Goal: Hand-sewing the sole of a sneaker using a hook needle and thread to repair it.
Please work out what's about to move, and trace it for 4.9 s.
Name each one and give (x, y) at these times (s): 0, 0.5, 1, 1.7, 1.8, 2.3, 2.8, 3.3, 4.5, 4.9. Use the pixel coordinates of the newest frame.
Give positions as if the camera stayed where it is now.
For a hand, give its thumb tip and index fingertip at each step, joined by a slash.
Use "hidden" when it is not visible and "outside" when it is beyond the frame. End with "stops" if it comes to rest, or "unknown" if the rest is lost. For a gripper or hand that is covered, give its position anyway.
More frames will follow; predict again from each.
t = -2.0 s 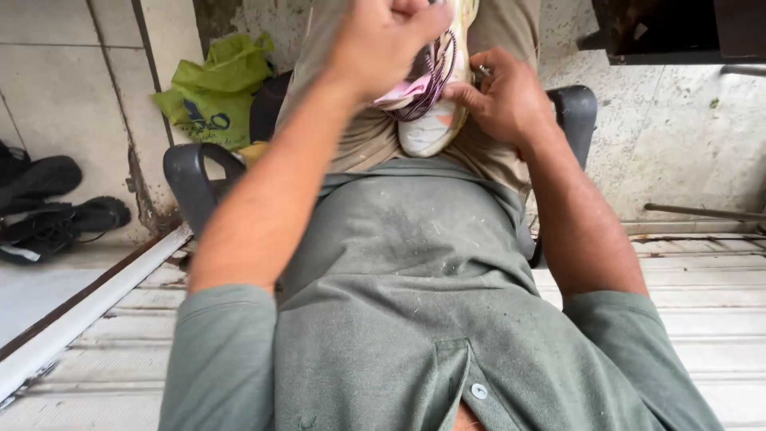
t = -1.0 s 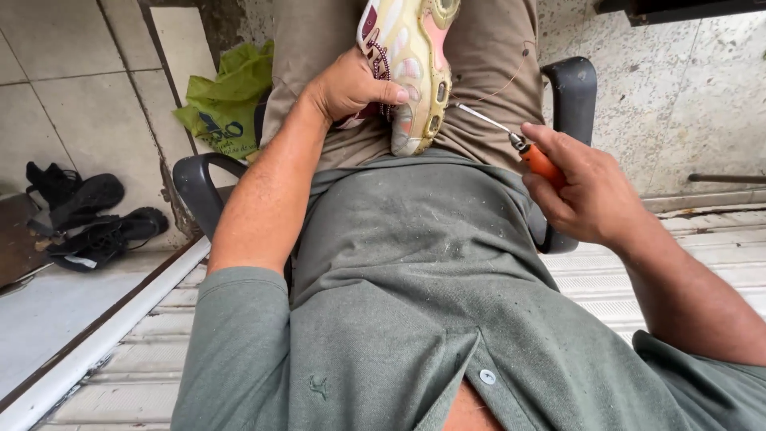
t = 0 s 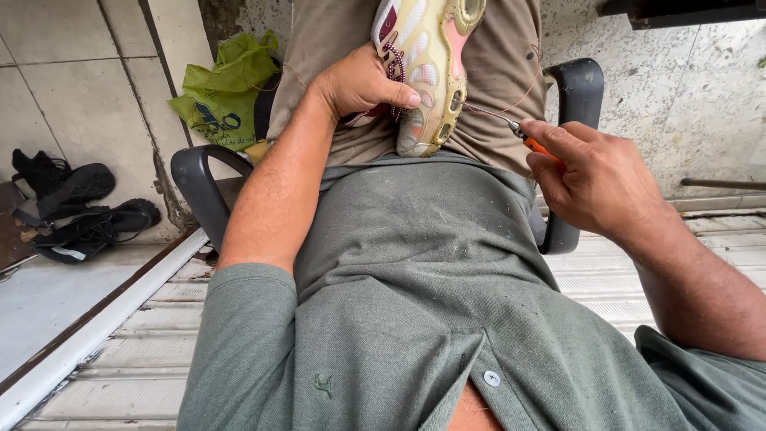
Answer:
white and yellow sneaker with maroon laces: (429, 56) (427, 53) (428, 51) (426, 50) (425, 52) (423, 46) (420, 54) (416, 54) (419, 40) (421, 31)
hook needle with orange handle: (528, 139) (527, 128) (525, 120) (515, 112) (514, 111) (519, 120) (505, 117) (496, 115) (497, 124) (500, 123)
left hand: (420, 105)/(436, 71) (419, 105)/(437, 67) (421, 103)/(437, 69) (426, 101)/(433, 68) (427, 101)/(431, 69) (425, 99)/(432, 59) (423, 103)/(428, 71) (419, 104)/(419, 77) (422, 101)/(420, 67) (425, 99)/(422, 60)
right hand: (538, 156)/(522, 126) (542, 148)/(524, 122) (543, 137)/(521, 114) (539, 128)/(515, 108) (536, 125)/(514, 108) (523, 131)/(509, 103) (523, 133)/(503, 107) (513, 133)/(495, 108) (501, 138)/(486, 114) (506, 130)/(488, 108)

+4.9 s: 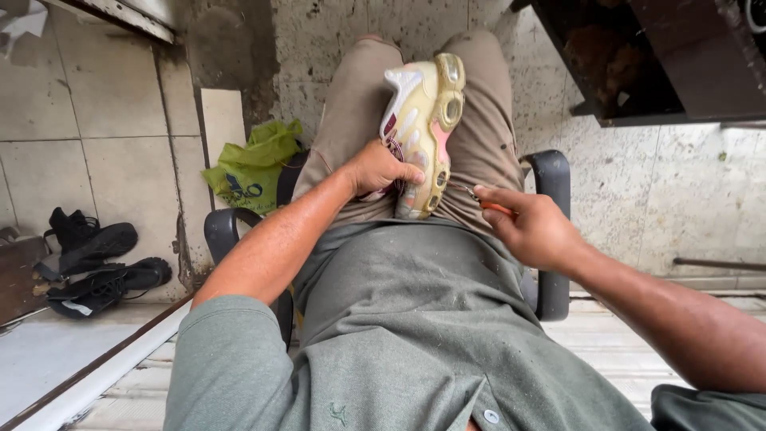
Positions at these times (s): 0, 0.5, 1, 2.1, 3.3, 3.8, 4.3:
hook needle with orange handle: (486, 204) (481, 202) (474, 168) (492, 151) (531, 176) (526, 184) (531, 164)
left hand: (425, 182)/(423, 153) (430, 178)/(428, 148) (442, 148)/(424, 111) (301, 125)/(301, 130) (454, 163)/(444, 158) (440, 171)/(429, 162) (431, 146)/(420, 149)
right hand: (491, 209)/(476, 191) (481, 212)/(472, 193) (469, 174)/(472, 159) (478, 154)/(492, 147) (471, 158)/(476, 159) (460, 161)/(475, 159) (451, 170)/(481, 161)

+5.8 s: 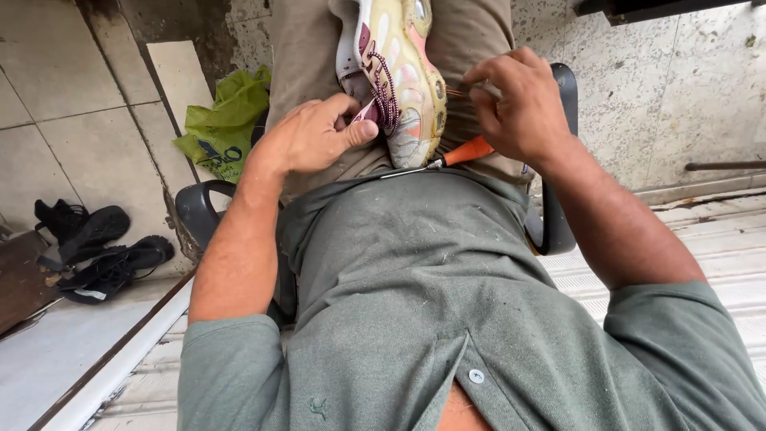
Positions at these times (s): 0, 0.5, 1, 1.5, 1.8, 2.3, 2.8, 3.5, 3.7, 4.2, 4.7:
white and yellow sneaker with maroon laces: (401, 69) (398, 70) (389, 58) (389, 53) (389, 60) (389, 56) (394, 66) (406, 77) stops
thin orange-brown thread: (457, 92) (453, 96) (463, 94) (478, 88) (466, 94) (487, 121) (447, 123) (505, 85) (521, 98) (489, 100) (254, 135)
left hand: (377, 125)/(356, 119) (355, 60)/(350, 49) (443, 105)/(431, 97) (448, 88)/(439, 93) (457, 129)/(446, 50) (440, 112)/(428, 52) (427, 125)/(416, 49) (94, 122)/(79, 116) (116, 144)/(103, 141) (128, 134)/(118, 136) (123, 140)/(113, 143)
right hand: (480, 93)/(475, 87) (475, 90)/(468, 87) (494, 90)/(484, 84) (505, 82)/(493, 58) (510, 105)/(515, 79) (528, 168)/(538, 151) (461, 149)/(469, 20) (739, 40)/(727, 51) (729, 24)/(714, 78) (524, 111)/(526, 89) (434, 130)/(465, 70)

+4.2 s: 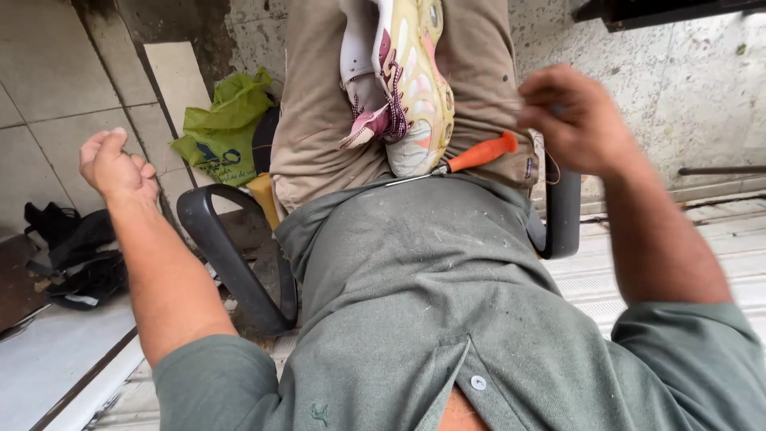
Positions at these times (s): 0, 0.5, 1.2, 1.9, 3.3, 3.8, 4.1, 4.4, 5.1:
hook needle with orange handle: (456, 164) (456, 164) (460, 165) (567, 173) (519, 144) (502, 151) (490, 143) (470, 147) (461, 145)
thin orange-brown thread: (491, 105) (252, 137) (332, 126) (487, 105) stops
left hand: (121, 134)/(111, 137) (116, 140)/(105, 143) (87, 144)/(23, 139) (414, 127)/(411, 90) (415, 146)/(417, 109) (410, 143)/(412, 107) (409, 144)/(411, 110) (409, 146)/(412, 109) (404, 144)/(405, 108)
right hand: (524, 116)/(526, 95) (434, 134)/(467, 75) (446, 161)/(466, 102) (567, 202)/(565, 165) (534, 153)/(511, 134) (515, 158)/(490, 134) (502, 163)/(471, 135) (478, 166)/(439, 136) (481, 163)/(426, 136)

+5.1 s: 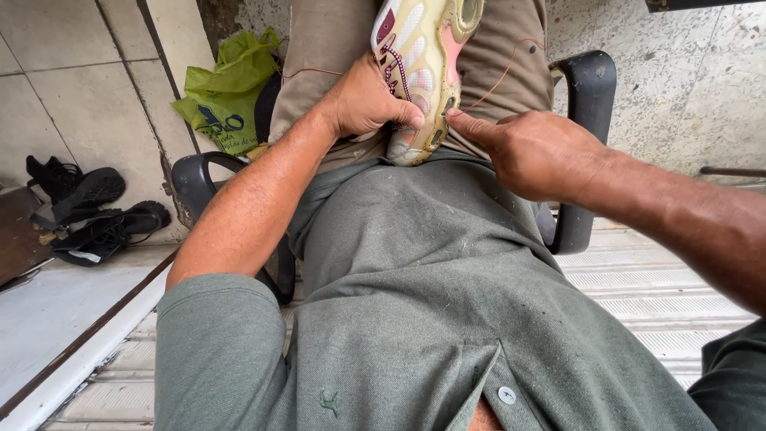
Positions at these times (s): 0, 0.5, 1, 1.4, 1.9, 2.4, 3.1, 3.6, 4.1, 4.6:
white and yellow sneaker with maroon laces: (425, 65) (423, 64) (425, 45) (424, 47) (428, 45) (446, 35) (450, 43) (452, 41) (452, 41) (460, 30)
hook needle with orange handle: (485, 132) (476, 133) (477, 134) (476, 131) (482, 128) (577, 65) (588, 73) (589, 76) hidden hidden
thin orange-brown thread: (500, 79) (500, 79) (500, 79) (500, 79) (500, 79) (524, 23) (507, 69) (501, 75) (334, 27) (505, 74)
left hand: (421, 125)/(426, 85) (420, 124)/(424, 91) (424, 122)/(426, 89) (425, 121)/(425, 92) (435, 121)/(428, 84) (482, 72)/(469, 47) (482, 52)/(463, 6) (381, 96)/(376, 33) outside (479, 136)/(429, 81)
right hand: (503, 152)/(446, 118) (496, 153)/(441, 113) (486, 143)/(440, 115) (485, 141)/(436, 115) (488, 139)/(443, 120) (511, 62)/(529, 65) (502, 67)/(522, 74) (512, 72)/(532, 77) (519, 76)/(538, 83) (519, 75)/(536, 82)

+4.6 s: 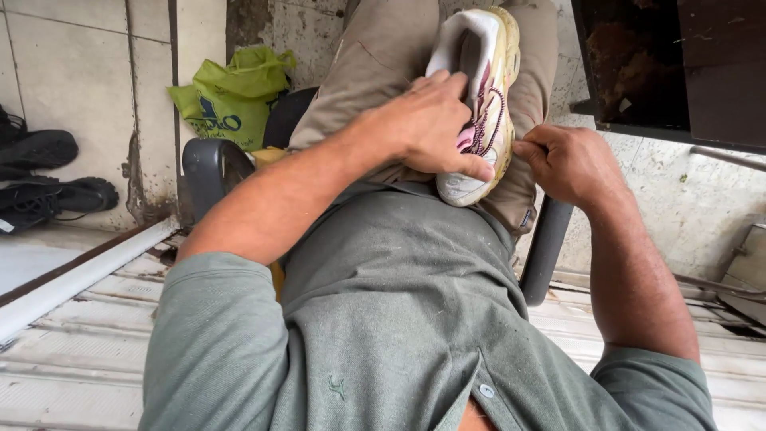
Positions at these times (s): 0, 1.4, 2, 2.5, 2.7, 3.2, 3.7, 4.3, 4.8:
white and yellow sneaker with maroon laces: (481, 103) (464, 105) (466, 103) (453, 108) (456, 111) stops
hook needle with orange handle: hidden (548, 172) (574, 156) (478, 205) stops
thin orange-brown thread: (512, 144) (523, 114) (507, 144) (496, 183) (515, 163) (531, 156) (539, 177) (534, 149) (536, 139)
left hand: (494, 184)/(452, 134) (479, 138)/(459, 137) (472, 128)/(468, 138) (457, 129)/(456, 121) (459, 130)/(460, 122) (461, 134)/(464, 129) (465, 131)/(460, 129) (370, 102)/(364, 97) (96, 82)/(76, 72)
right hand: (518, 148)/(528, 157) (499, 148)/(512, 152) (489, 152)/(552, 157) (448, 233)/(458, 211) (524, 190)/(548, 202) (604, 185)/(581, 199) (589, 205)/(581, 205) (623, 158)/(616, 175) (691, 134)/(693, 145)

